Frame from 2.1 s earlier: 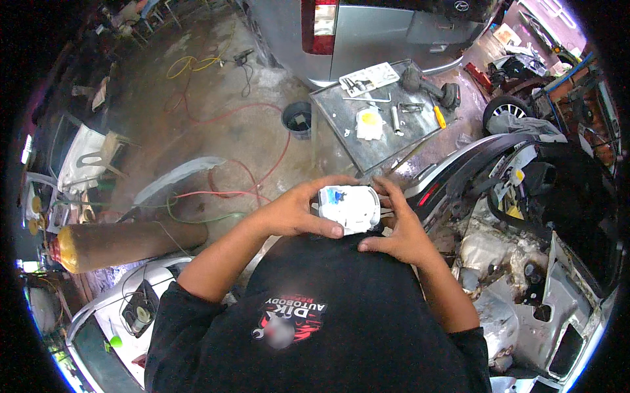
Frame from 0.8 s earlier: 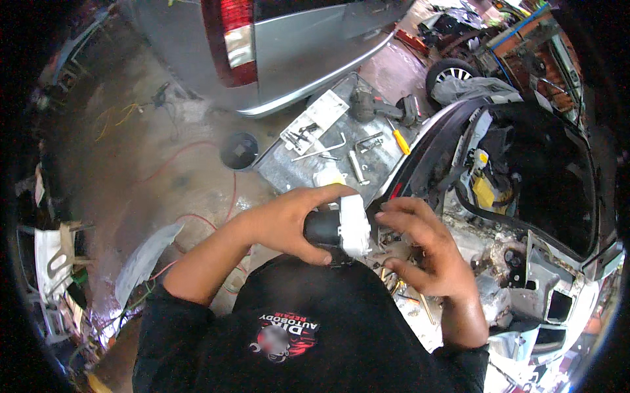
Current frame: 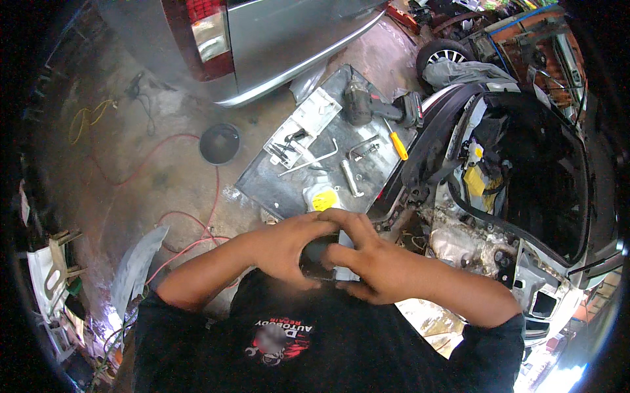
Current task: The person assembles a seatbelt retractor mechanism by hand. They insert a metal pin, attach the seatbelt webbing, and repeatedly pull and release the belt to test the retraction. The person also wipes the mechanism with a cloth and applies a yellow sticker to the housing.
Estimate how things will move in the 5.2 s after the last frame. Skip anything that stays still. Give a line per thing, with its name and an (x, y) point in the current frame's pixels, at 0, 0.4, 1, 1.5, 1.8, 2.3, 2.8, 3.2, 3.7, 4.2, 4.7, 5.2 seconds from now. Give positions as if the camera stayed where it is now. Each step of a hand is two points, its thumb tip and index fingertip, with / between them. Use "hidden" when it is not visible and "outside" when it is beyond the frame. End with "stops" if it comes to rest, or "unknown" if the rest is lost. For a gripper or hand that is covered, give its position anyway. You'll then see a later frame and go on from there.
metal seatbelt retractor: (317, 258) (319, 263) (315, 272) (315, 276) (313, 276) (316, 273) (316, 267) (317, 254) (299, 254) (291, 242) (274, 246) (253, 331)
white plastic retractor cover: (345, 257) (347, 263) (344, 275) (344, 280) (344, 271) (350, 267) (355, 261) (378, 236) (356, 166) stops
dark seatbelt webbing: hidden hidden hidden hidden hidden hidden hidden hidden hidden (344, 237) (329, 271) (349, 299)
left hand: (315, 285)/(333, 240) (315, 290)/(339, 245) (304, 306)/(338, 239) (295, 302)/(331, 254) (297, 308)/(348, 243) (304, 308)/(350, 243) (305, 296)/(340, 239) (295, 288)/(321, 235) (277, 290)/(290, 228) (276, 282)/(274, 207) (254, 289)/(253, 203) (240, 363)/(223, 298)
right hand: (348, 283)/(328, 261) (351, 287)/(333, 268) (350, 307)/(346, 242) (336, 314)/(345, 243) (331, 304)/(352, 237) (341, 295)/(354, 239) (351, 289)/(361, 236) (382, 252)/(369, 211) (349, 179)/(370, 157) (352, 242)/(348, 209) (324, 287)/(334, 265) (402, 305)/(400, 303)

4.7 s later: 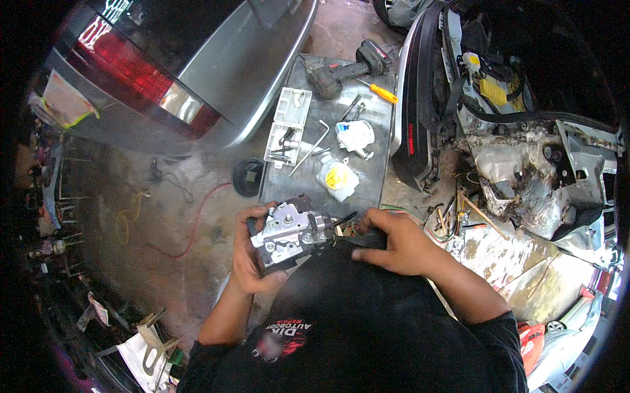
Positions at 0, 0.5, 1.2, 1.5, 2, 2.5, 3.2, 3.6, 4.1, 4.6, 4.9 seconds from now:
metal seatbelt retractor: (290, 234) (294, 316) (199, 372) (157, 367) (106, 318) (97, 313) (159, 311) (197, 251) (217, 251) (250, 243) (305, 228)
dark seatbelt webbing: (359, 239) (400, 260) (355, 225) (348, 220) (333, 212) (361, 269) (318, 275) (328, 226) (302, 223) (330, 211) (355, 201)
left hand: (284, 277)/(260, 206) (293, 352)/(255, 292) outside/(160, 348) outside/(122, 342) (104, 344)/(90, 310) (99, 343)/(82, 304) (160, 361)/(118, 280) (180, 291)/(161, 226) (200, 293)/(179, 241) (247, 283)/(208, 226) (303, 270)/(260, 210)
right hand: (359, 256)/(362, 231) (457, 247)/(456, 245) (551, 215)/(549, 208) unknown

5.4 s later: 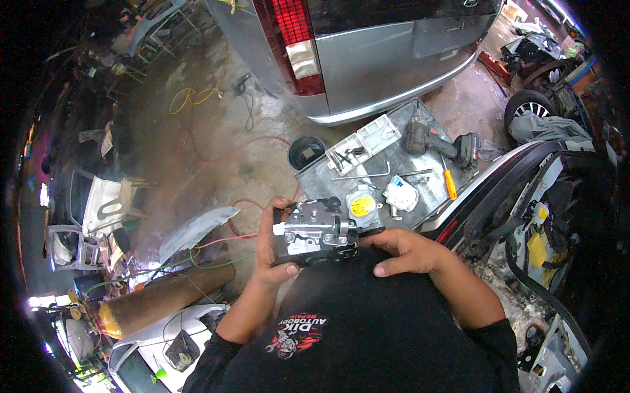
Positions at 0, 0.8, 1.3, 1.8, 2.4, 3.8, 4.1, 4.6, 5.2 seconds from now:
metal seatbelt retractor: (315, 232) (309, 245) (323, 263) (333, 272) (325, 277) (331, 276) (329, 275) (317, 290) (323, 283)
white plastic retractor cover: (401, 195) (401, 195) (401, 195) (401, 195) (401, 195) (425, 178) (416, 190) (319, 288) (323, 282)
dark seatbelt webbing: (367, 246) (378, 238) (382, 256) (393, 251) (403, 246) (379, 247) (375, 248) hidden hidden
left hand: (297, 266)/(288, 197) (304, 290)/(276, 221) (314, 309)/(297, 250) (319, 310)/(310, 266) (308, 309)/(320, 243) (314, 306)/(330, 240) (317, 304)/(328, 238) (306, 316)/(331, 239) (312, 289)/(336, 233)
right hand: (372, 268)/(351, 249) (393, 233)/(402, 221) (399, 260)/(400, 253) (414, 255)/(413, 249) (445, 236)/(445, 232) (458, 178)/(417, 161) (456, 196)/(414, 169) (359, 297)/(321, 260) (357, 296)/(319, 261)

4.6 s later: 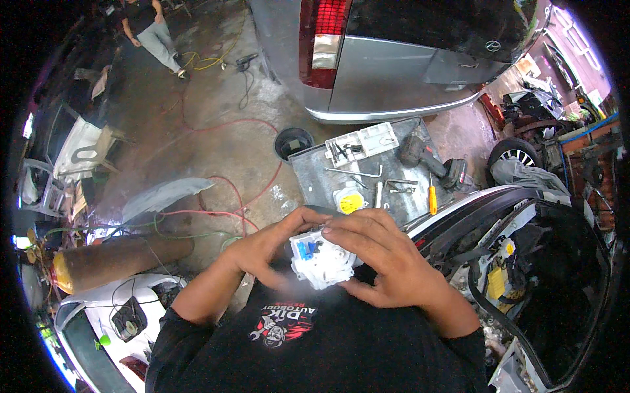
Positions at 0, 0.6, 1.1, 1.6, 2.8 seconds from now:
metal seatbelt retractor: (307, 267) (313, 261) (321, 255) (318, 255) (311, 259)
dark seatbelt webbing: hidden hidden (299, 213) (315, 212) (315, 214)
left hand: (293, 292)/(328, 219) (309, 262)/(331, 216) (313, 279)/(333, 228) (311, 282)/(329, 230) (309, 278)/(319, 228)
right hand: (350, 279)/(328, 232) (347, 280)/(321, 234) (343, 272)/(340, 215) (334, 269)/(331, 228) (330, 270)/(321, 217)

